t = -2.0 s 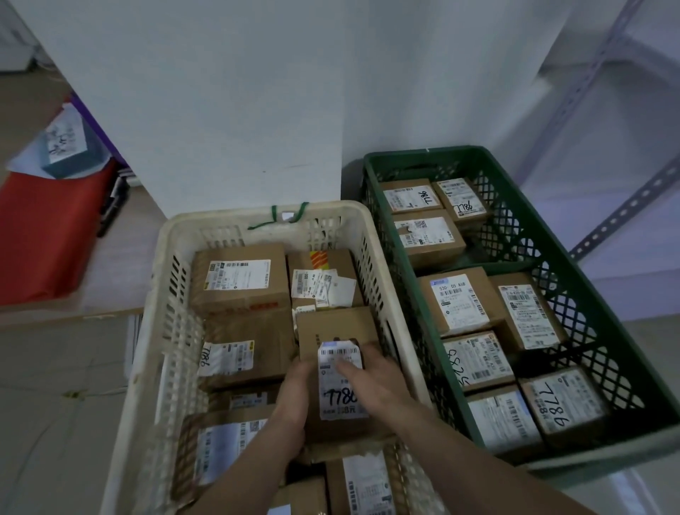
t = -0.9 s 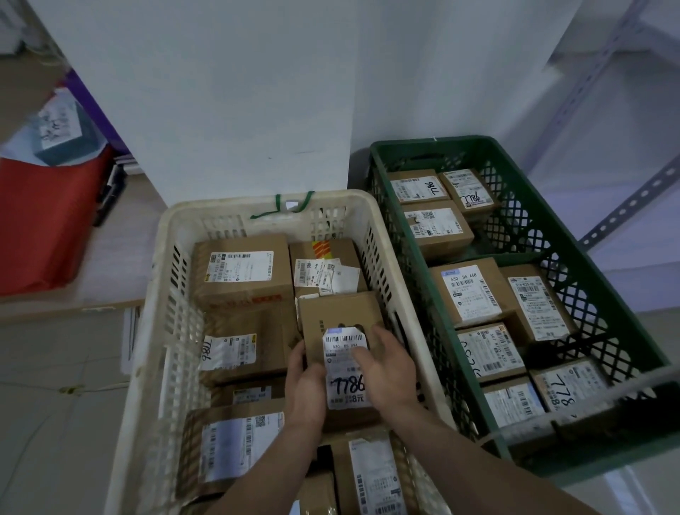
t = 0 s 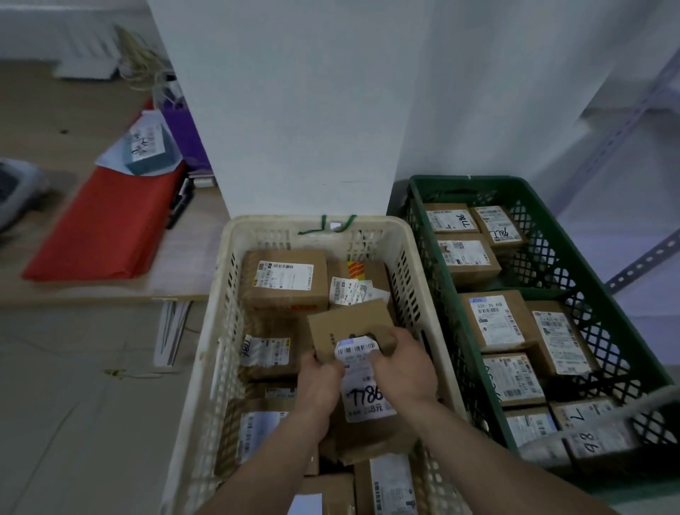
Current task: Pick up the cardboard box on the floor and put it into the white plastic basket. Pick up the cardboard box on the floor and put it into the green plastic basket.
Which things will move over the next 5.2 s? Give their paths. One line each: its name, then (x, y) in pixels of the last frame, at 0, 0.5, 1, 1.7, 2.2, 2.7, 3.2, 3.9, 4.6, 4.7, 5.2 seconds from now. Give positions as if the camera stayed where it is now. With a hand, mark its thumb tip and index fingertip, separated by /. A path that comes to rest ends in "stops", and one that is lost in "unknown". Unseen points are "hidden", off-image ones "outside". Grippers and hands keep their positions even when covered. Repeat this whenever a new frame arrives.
plain brown cardboard box labelled 7786: (359, 374) (299, 352) (284, 336) (303, 332) (291, 323) (287, 332) (287, 333) (284, 334) (285, 343) stops
left hand: (345, 369)/(331, 351) (269, 384)/(218, 361) (260, 384)/(240, 369) (253, 380)/(237, 370) (251, 372)/(218, 352) (253, 371)/(211, 364) (260, 380)/(235, 354) (253, 383)/(241, 344) outside outside unknown
right hand: (371, 348)/(382, 332) (312, 340)/(346, 295) (322, 327)/(337, 293) (358, 317)/(349, 326) (348, 319)/(339, 315) (339, 325)/(330, 330) (331, 325)/(325, 321) (333, 320)/(346, 306) (288, 426)/(299, 379) (227, 499)/(246, 428) unknown

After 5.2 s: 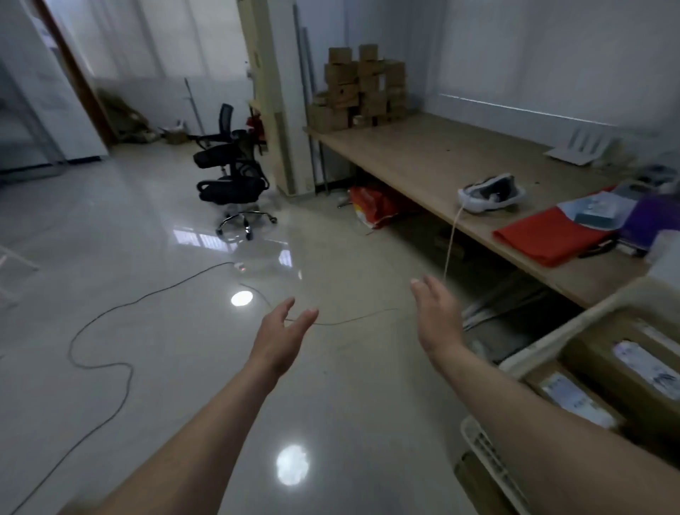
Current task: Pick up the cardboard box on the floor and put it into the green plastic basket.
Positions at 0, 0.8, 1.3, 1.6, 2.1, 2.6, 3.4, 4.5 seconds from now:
left hand: (313, 308)/(292, 296) outside outside outside outside outside outside outside
right hand: (413, 280)/(425, 274) outside outside outside outside (22, 506)/(35, 481) outside outside/(12, 390)

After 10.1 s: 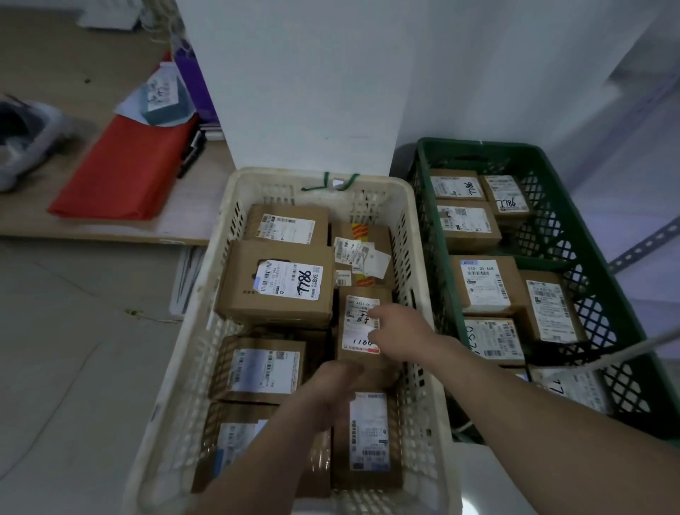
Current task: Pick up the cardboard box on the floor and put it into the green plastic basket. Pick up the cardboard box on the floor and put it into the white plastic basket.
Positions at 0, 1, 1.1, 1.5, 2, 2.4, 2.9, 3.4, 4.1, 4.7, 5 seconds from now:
left hand: (363, 367)/(370, 372) (83, 473)/(160, 443) outside/(76, 478) unknown
right hand: (373, 332)/(370, 309) (292, 350)/(311, 310) (204, 383)/(239, 329) outside unknown

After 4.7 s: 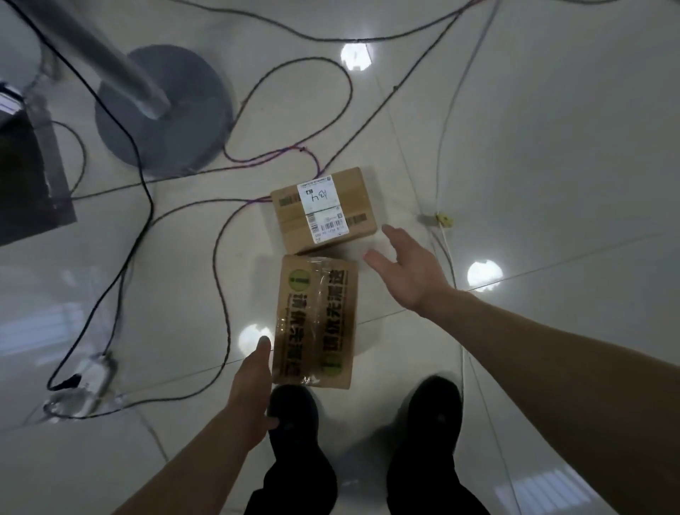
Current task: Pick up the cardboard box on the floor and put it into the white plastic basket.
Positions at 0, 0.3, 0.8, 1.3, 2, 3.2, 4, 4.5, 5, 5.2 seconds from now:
cardboard box with green corn print: (316, 321) (320, 322) (347, 346) (349, 324) (339, 333) (632, 125) hidden hidden hidden hidden
left hand: (266, 336)/(261, 353) (258, 335)/(281, 351) (285, 325)/(307, 333) (271, 314)/(283, 327) (261, 309)/(283, 318) unknown
right hand: (364, 246)/(380, 223) (334, 265)/(342, 282) (396, 307)/(386, 315) (409, 295)/(392, 309) (398, 296)/(384, 311) unknown

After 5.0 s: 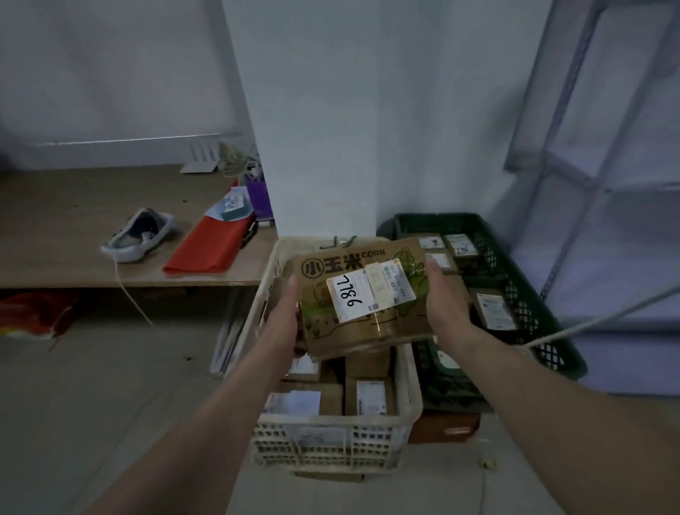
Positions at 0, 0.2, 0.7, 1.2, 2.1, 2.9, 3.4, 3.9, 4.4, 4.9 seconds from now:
plain brown cardboard box labelled 7786: (278, 297) (278, 297) (278, 297) (278, 297) (278, 297) (278, 297) (278, 297) (304, 297) (303, 288) (304, 272)
cardboard box with green corn print: (364, 296) (357, 299) (351, 316) (346, 341) (347, 287) (366, 258) (370, 250) (366, 258) (361, 255) (364, 265)
left hand: (298, 273)/(331, 293) (293, 273)/(323, 293) (301, 283)/(311, 307) (309, 333)/(300, 352) (316, 302)/(310, 312) (344, 274)/(341, 278) (346, 266)/(347, 270) (324, 307)/(314, 310) (317, 278)/(312, 291) (333, 264)/(340, 264)
right hand: (430, 258)/(410, 279) (416, 260)/(402, 279) (391, 269)/(394, 292) (361, 300)/(359, 295) (362, 248)/(364, 254) (371, 243)/(372, 232) (380, 240)/(383, 233) (377, 250)/(382, 242) (371, 247)/(379, 235) (382, 243)/(391, 242)

